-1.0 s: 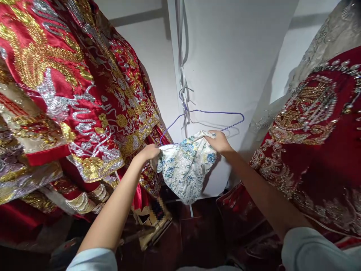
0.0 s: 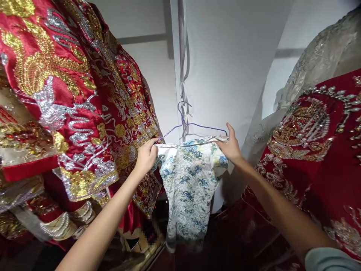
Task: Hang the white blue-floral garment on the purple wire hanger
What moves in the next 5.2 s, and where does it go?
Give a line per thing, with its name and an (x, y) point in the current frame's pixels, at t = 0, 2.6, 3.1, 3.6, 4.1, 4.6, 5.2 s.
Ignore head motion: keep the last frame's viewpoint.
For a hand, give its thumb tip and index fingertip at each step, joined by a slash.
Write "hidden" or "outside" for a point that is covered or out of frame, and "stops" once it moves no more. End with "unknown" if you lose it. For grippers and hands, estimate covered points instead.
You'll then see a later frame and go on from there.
white blue-floral garment: (190, 188) hidden (180, 201) (183, 178) (181, 163) (179, 168) (192, 162)
purple wire hanger: (189, 132) hidden (185, 152) (185, 126) (189, 128) (190, 125) (190, 125)
right hand: (214, 141)/(227, 125) (205, 154)/(198, 147) (232, 159)/(227, 163) (226, 135)/(223, 141) (192, 176)/(192, 180) (190, 181)/(192, 191) (196, 143)/(196, 149)

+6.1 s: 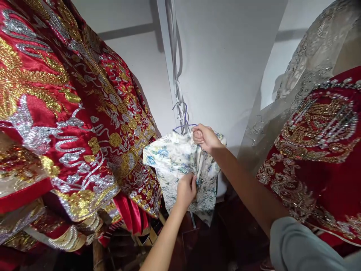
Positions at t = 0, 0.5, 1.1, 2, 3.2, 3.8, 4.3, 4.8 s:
white blue-floral garment: (186, 169) (191, 166) (196, 171) (194, 199) hidden hidden (201, 204) (202, 206)
purple wire hanger: (186, 129) (188, 130) (198, 150) (193, 187) hidden hidden (195, 182) (195, 185)
left hand: (196, 178)/(195, 186) (180, 160)/(180, 157) (169, 179)/(158, 173) (171, 190)/(171, 191) unknown
right hand: (195, 127)/(197, 131) (208, 134)/(208, 131) (223, 158)/(226, 163) (209, 188)/(213, 195) unknown

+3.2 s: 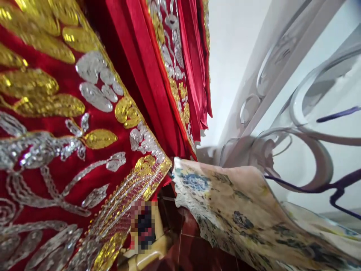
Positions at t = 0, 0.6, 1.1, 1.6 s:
purple wire hanger: hidden hidden (288, 198) (308, 220)

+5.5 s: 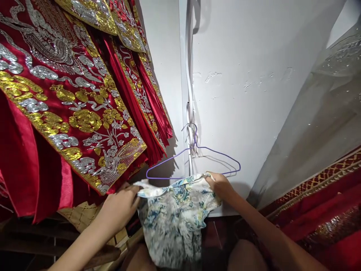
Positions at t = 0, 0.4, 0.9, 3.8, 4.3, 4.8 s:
white blue-floral garment: (176, 220) (187, 210) (198, 208) (152, 190) (183, 200) (175, 200)
purple wire hanger: (193, 161) (201, 161) (219, 144) hidden hidden (187, 144)
left hand: (139, 195)/(138, 199) (162, 168)/(167, 165) (178, 148)/(188, 139) unknown

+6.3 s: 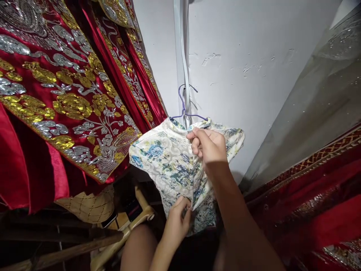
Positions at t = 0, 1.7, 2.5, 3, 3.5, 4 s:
white blue-floral garment: (186, 172) (206, 204) (185, 192) (186, 177) (185, 191) (196, 184)
purple wire hanger: (186, 123) (186, 123) (186, 123) (197, 131) (194, 129) (193, 126)
left hand: (192, 206)/(192, 212) (202, 191)/(206, 187) (144, 178)/(145, 175) (147, 149)/(146, 153) (149, 142)/(155, 140) (151, 141)/(154, 143)

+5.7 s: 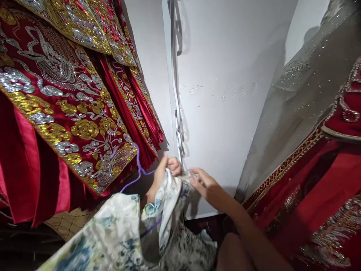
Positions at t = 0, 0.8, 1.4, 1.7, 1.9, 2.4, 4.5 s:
white blue-floral garment: (144, 233) (187, 193) (180, 187) (167, 189) (170, 190) (177, 183) (190, 176)
purple wire hanger: (144, 192) (195, 139) (184, 144) (181, 145) stops
left hand: (161, 151)/(166, 169) (125, 194)/(154, 182) (168, 209)/(162, 200) (168, 212)/(160, 202) (168, 212)/(162, 204) (188, 219)/(186, 211) unknown
right hand: (193, 176)/(192, 164) (246, 148)/(246, 153) (232, 182)/(235, 180) (185, 207)/(183, 219) (185, 210)/(186, 225) (189, 217)/(194, 232) (192, 195)/(195, 202)

